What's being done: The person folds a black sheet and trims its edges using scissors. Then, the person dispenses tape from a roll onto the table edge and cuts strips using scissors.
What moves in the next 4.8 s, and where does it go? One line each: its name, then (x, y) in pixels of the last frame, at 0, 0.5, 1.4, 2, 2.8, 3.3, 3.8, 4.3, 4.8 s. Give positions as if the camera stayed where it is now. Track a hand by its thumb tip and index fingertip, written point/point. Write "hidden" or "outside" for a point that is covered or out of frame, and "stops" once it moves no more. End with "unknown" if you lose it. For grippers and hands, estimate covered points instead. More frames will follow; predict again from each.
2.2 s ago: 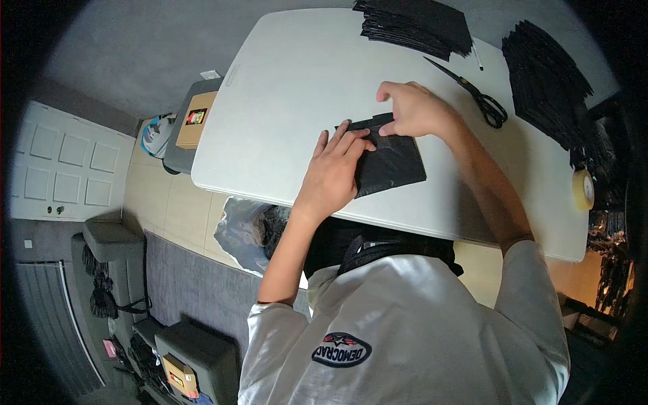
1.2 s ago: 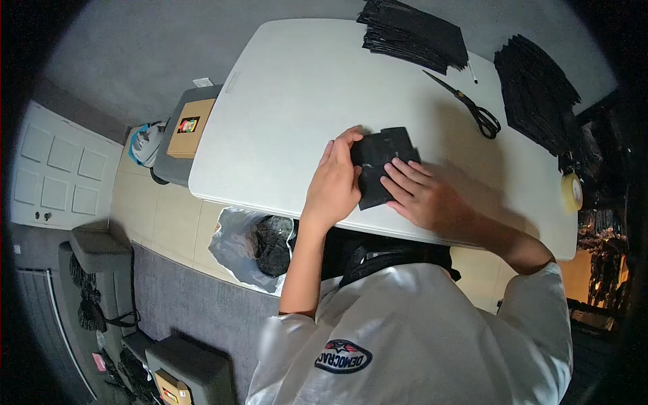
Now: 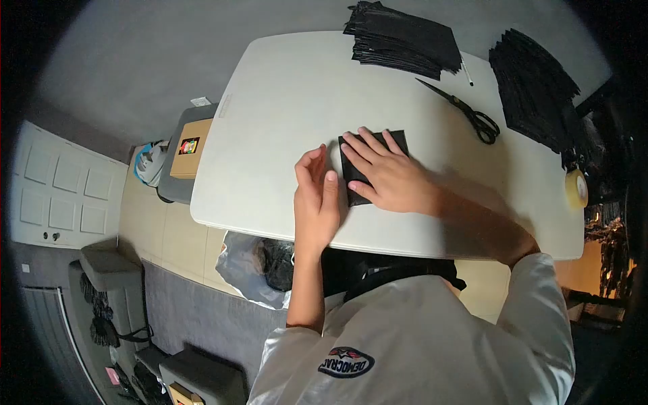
folded black plastic sheet: (373, 166) (372, 164) (379, 168) (523, 99) (543, 115) (541, 112) hidden hidden hidden
long black plastic sheet: hidden hidden hidden hidden hidden hidden (404, 27) (403, 27) (420, 44)
left hand: (329, 170)/(317, 150) (345, 190)/(338, 154) (336, 180)/(329, 162) (357, 189)/(354, 168) (359, 186)/(351, 170) (354, 185)/(349, 169) (347, 187)/(346, 168) stops
right hand: (354, 186)/(350, 147) (357, 192)/(355, 144) (405, 175)/(425, 174) (557, 109)/(548, 104) (556, 122)/(551, 112) (554, 121)/(552, 112) (422, 42)/(422, 38) (407, 41)/(405, 36) (402, 53)/(407, 51)

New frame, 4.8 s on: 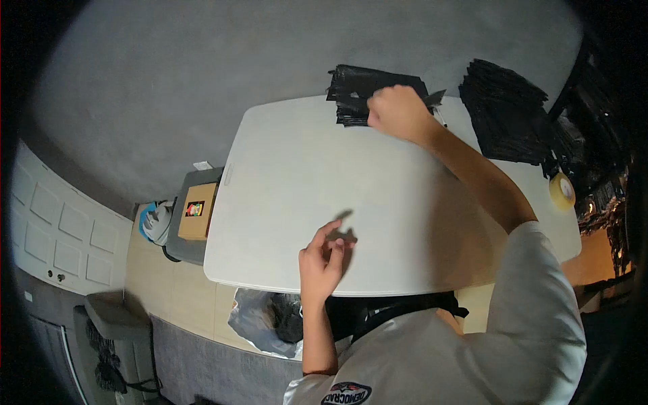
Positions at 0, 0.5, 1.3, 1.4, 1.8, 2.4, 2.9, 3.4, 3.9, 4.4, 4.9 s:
long black plastic sheet: (390, 104) (362, 197) (379, 198) (371, 196) (375, 177) (367, 233) (370, 230) (370, 229) (376, 227) (373, 228) (383, 225)
left hand: (341, 240)/(338, 224) (341, 238)/(334, 223) (341, 178)/(342, 169) (315, 175)/(316, 165) (277, 199)/(268, 174) (323, 269)/(310, 256) (338, 266)/(332, 261) (316, 264)/(313, 257) (347, 247)/(343, 227) (328, 248)/(332, 233) (327, 247)/(332, 232)
right hand: (376, 116)/(380, 112) (382, 201)/(379, 197) (390, 177)/(394, 170) (377, 177)/(384, 168) (378, 158)/(378, 149) (388, 243)/(388, 234) (386, 224)/(377, 195) (385, 219)/(376, 192) (359, 245)/(351, 211) (361, 253)/(351, 207) (385, 305)/(373, 275)

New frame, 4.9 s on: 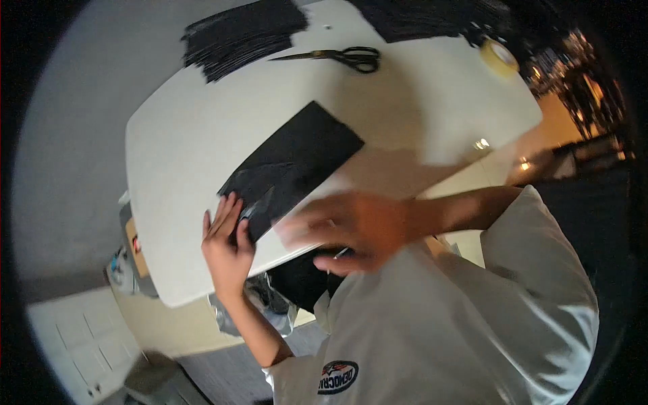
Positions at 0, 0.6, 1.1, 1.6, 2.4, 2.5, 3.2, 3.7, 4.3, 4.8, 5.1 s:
long black plastic sheet: (289, 166) (299, 164) (300, 164) (300, 164) (300, 165) (300, 166) (267, 183) (262, 181) (260, 183) (256, 189) (258, 189)
clear tape strip: hidden hidden hidden hidden (490, 156) (485, 158) (265, 162) (238, 223) (237, 216) (218, 209) (215, 210)
left hand: (242, 222)/(240, 202) (241, 220)/(242, 206) (240, 220)/(241, 207) (240, 221)/(242, 206) (242, 219)/(242, 207) (242, 219)/(241, 206) (240, 230)/(241, 221) (241, 227)/(236, 220) (240, 227)/(230, 216) (218, 222)/(222, 221) (186, 251)/(194, 253)
right hand: (322, 266)/(287, 240) (474, 185)/(472, 171) (485, 174)/(477, 166) (484, 170)/(473, 172) (490, 160)/(482, 165) (484, 160)/(481, 167) (280, 155)/(275, 165) (229, 202)/(244, 219) (242, 196)/(248, 209) (231, 204)/(234, 206) (208, 179)/(203, 159)

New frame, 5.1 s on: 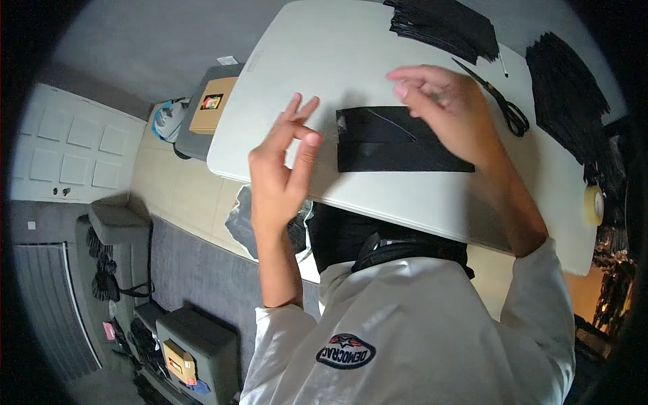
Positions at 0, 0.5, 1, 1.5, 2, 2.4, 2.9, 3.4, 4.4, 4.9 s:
clear tape strip: (356, 126) (365, 123) (372, 122) (365, 142) (367, 131) (367, 140) (373, 132) (371, 142) stops
left hand: (317, 133)/(313, 141) (352, 144)/(350, 137) (348, 146)/(345, 119) (342, 147)/(346, 129) (345, 149)/(349, 136) (343, 148)/(347, 137) unknown
right hand: (388, 99)/(389, 82) (377, 122)/(374, 117) (385, 121)/(382, 119) (376, 141)/(373, 137) (380, 129)/(378, 126) (377, 139)/(375, 135) (384, 134)/(383, 131) (380, 140)/(380, 138) (378, 141)/(380, 139) (389, 141)/(386, 121)

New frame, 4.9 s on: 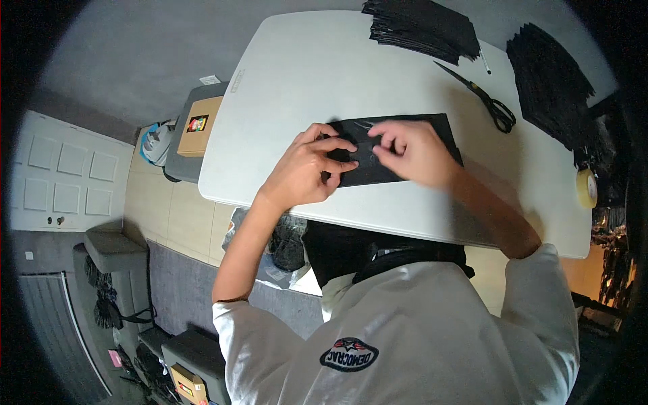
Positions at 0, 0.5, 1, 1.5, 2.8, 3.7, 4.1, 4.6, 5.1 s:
long black plastic sheet: (390, 150) (390, 147) (379, 168) (366, 192) (360, 197) (280, 56) (384, 120) (383, 117) (387, 151)
black scissors: (482, 96) (482, 96) (482, 96) (482, 96) (482, 96) (482, 96) (483, 97) (482, 98) (511, 193)
left hand: (331, 175)/(353, 168) (327, 157)/(314, 112) (245, 139)/(252, 131) (254, 150)/(262, 145) (303, 216)/(299, 224) (266, 24)/(245, 33) (443, 112)/(428, 105) (419, 117)/(423, 108) (437, 187)/(436, 179)
right hand: (379, 153)/(374, 134) (358, 208)/(356, 153) (372, 245)/(356, 217) (354, 253)/(343, 226) (386, 179)/(370, 153) (439, 117)/(431, 88) (497, 112)/(496, 101) (498, 124)/(498, 109) (525, 207)/(512, 220)

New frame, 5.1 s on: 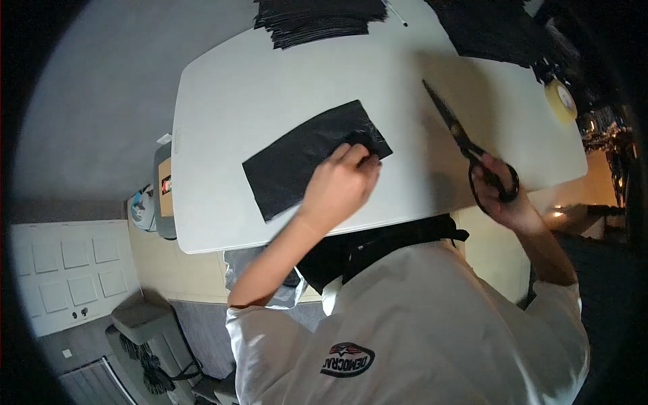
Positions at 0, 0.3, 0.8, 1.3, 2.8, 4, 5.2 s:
long black plastic sheet: (312, 158) (351, 178) (367, 190) (380, 203) (380, 202) (383, 202) (385, 205)
black scissors: (466, 145) (488, 220) (478, 251) (473, 254) (470, 246) (468, 243) (467, 238)
left hand: (377, 172)/(374, 164) (429, 203)/(420, 179) (426, 220)/(421, 198) (437, 218)/(437, 208) (441, 211)/(440, 210) (438, 213)/(440, 208) (439, 224)/(444, 215)
right hand: (487, 154)/(478, 173) (505, 258)/(487, 264) (482, 294)/(483, 293) (472, 297)/(478, 299) (466, 288)/(473, 295) (461, 286)/(471, 296) (460, 277)/(464, 285)

